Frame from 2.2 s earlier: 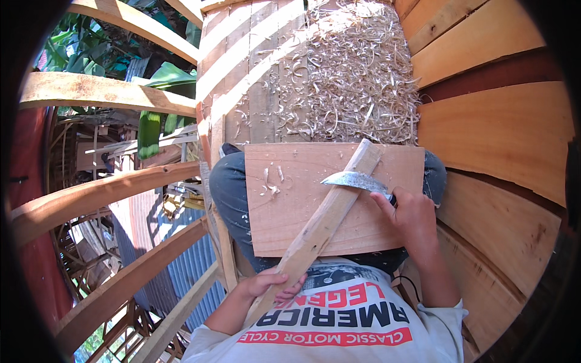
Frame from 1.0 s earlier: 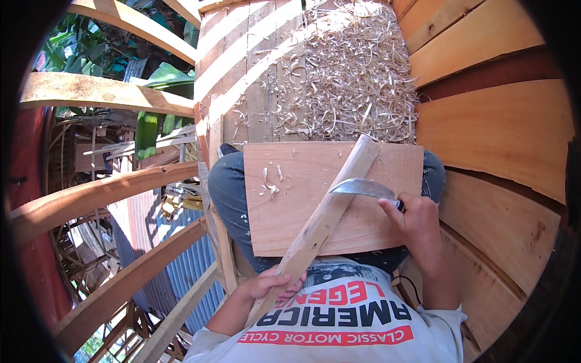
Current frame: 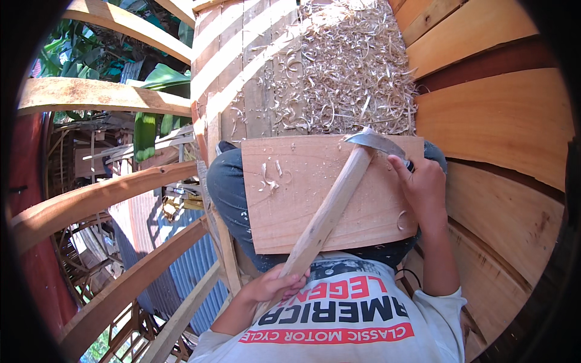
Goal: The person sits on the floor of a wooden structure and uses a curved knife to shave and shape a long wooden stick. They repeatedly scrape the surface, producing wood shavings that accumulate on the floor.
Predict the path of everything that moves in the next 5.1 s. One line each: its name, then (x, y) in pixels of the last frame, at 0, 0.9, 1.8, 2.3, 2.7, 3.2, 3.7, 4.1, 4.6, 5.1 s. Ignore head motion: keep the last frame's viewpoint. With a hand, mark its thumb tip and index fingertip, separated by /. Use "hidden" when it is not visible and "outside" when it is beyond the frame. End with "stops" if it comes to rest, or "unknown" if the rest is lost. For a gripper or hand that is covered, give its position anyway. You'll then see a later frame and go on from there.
curved knife: (385, 146) (354, 198) (439, 130) (344, 210) (359, 191) (356, 203) (345, 198) (397, 139) (349, 187) (416, 138)
right hand: (389, 158)/(410, 171) (357, 209)/(389, 207) (439, 144)/(451, 167) (355, 223)/(378, 223) (366, 200)/(395, 203) (366, 219)/(381, 214) (364, 216)/(371, 206) (406, 169)/(412, 163) (369, 201)/(377, 197) (424, 163)/(426, 163)

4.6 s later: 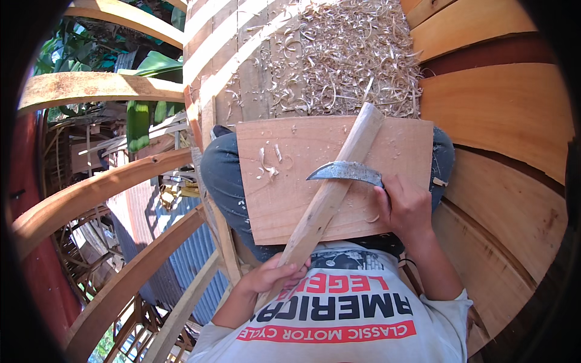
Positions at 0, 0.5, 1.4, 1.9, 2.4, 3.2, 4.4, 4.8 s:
long wooden stick: (320, 207) (323, 210) (329, 200) (329, 197) (329, 197) (335, 198) (341, 198) (344, 198)
curved knife: (355, 172) (426, 123) (359, 177) (367, 160) (372, 151) (366, 173) (372, 183) (420, 122)
left hand: (296, 265)/(309, 265) (296, 268)/(308, 267) (305, 273)/(306, 264) (304, 270)/(307, 261) (305, 268)/(307, 262) (308, 273)/(305, 265) (310, 274)/(303, 260) (313, 275)/(304, 259)
right hand: (377, 188)/(385, 183) (434, 149)/(436, 149) (380, 190)/(389, 185) (386, 175)/(394, 172) (389, 166)/(395, 162) (387, 187)/(394, 184) (395, 195)/(403, 192) (437, 145)/(440, 147)

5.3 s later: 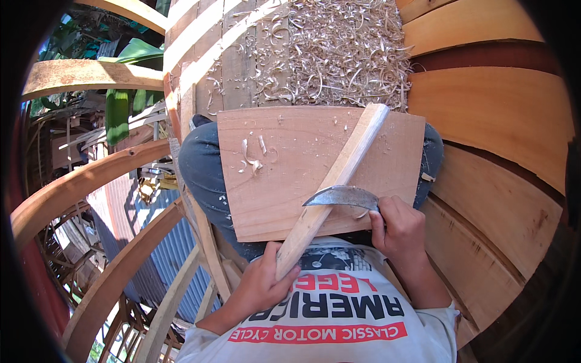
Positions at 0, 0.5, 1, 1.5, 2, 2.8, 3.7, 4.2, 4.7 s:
long wooden stick: (330, 191) (332, 189) (333, 192) (308, 186) (310, 187) (312, 192) (313, 185) (325, 196) (314, 184)
curved knife: (350, 196) (383, 153) (401, 123) (387, 155) (347, 180) (365, 149) (366, 140) (442, 92) (338, 203)
left hand: (299, 269)/(284, 250) (300, 269)/(286, 248) (300, 268)/(286, 250) (285, 268)/(259, 247) (292, 270)/(264, 252) (293, 271)/(267, 251) (289, 271)/(280, 252) (296, 272)/(278, 253) (292, 267)/(260, 248)
right hand: (373, 211)/(380, 209) (400, 171)/(407, 168) (413, 145)/(418, 148) (400, 178)/(403, 177) (367, 192)/(377, 191) (382, 167)/(390, 170) (385, 158)/(393, 159) (445, 121)/(443, 133) (362, 218)/(373, 216)

